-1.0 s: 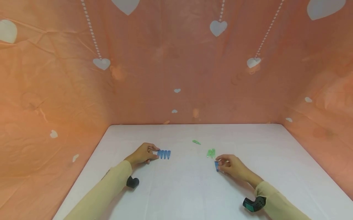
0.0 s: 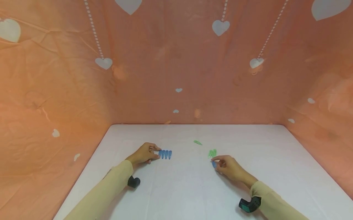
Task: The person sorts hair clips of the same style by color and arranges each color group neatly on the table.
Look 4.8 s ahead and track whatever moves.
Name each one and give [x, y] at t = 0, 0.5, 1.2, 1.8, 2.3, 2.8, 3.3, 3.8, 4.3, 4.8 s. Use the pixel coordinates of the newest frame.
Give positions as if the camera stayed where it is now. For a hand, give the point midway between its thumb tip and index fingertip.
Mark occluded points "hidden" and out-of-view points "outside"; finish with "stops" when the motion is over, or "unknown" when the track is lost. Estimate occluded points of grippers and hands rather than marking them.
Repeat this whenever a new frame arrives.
blue hair clip: [214, 164] [209, 162] [200, 158] [190, 157] [183, 155] [179, 154] [173, 153] stops
right hand: [212, 165] [207, 162] [198, 158] [187, 158] [181, 155] [176, 154] [171, 152] stops

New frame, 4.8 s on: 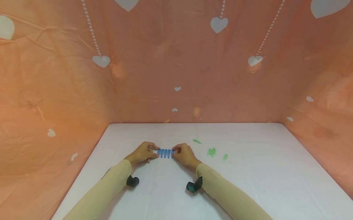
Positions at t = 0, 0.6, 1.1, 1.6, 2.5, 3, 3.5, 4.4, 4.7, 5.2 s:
left hand: [157, 153] [157, 153] [157, 153] [157, 153] [157, 152] [157, 152] [157, 150] [169, 140] [176, 139] [188, 141]
right hand: [170, 153] [170, 153] [169, 153] [170, 153] [170, 154] [170, 153] [176, 150] [201, 141] [208, 141] [212, 146]

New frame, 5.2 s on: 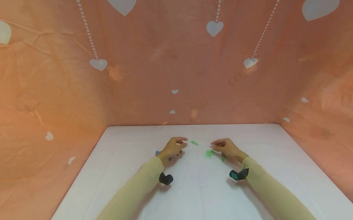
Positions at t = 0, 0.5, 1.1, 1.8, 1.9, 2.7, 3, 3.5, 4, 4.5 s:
green hair clip: [195, 143] [195, 143] [193, 145] [190, 146] [191, 146] [193, 145] [193, 144] [193, 144] [191, 147] [185, 151]
left hand: [185, 142] [192, 143] [195, 147] [192, 148] [192, 147] [192, 145] [192, 143] [192, 145] [190, 148] [184, 152]

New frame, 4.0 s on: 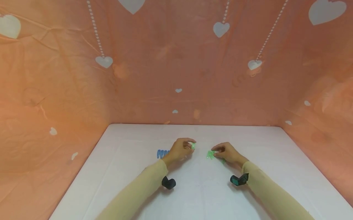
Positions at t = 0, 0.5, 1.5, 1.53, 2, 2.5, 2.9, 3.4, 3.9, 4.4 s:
green hair clip: [193, 147] [188, 151] [181, 152] [180, 152] [173, 152] [163, 156] [158, 160] [157, 162] stops
left hand: [192, 148] [187, 152] [178, 152] [178, 152] [170, 153] [161, 157] [156, 161] stops

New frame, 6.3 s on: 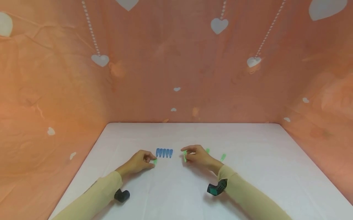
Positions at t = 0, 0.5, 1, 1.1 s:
green hair clip: [185, 155] [176, 160] [166, 164] [165, 164]
right hand: [181, 154] [173, 160] [163, 163] [162, 164]

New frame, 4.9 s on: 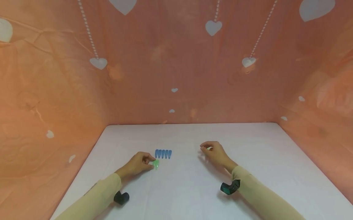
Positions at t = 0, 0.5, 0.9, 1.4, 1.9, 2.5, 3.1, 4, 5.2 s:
green hair clip: [206, 152] [206, 152] [206, 150] [205, 150] [199, 148] [187, 154] [180, 156] [168, 161] [160, 162]
right hand: [199, 148] [205, 149] [204, 150] [203, 150] [197, 148] [184, 155] [177, 157] [166, 161] [157, 163]

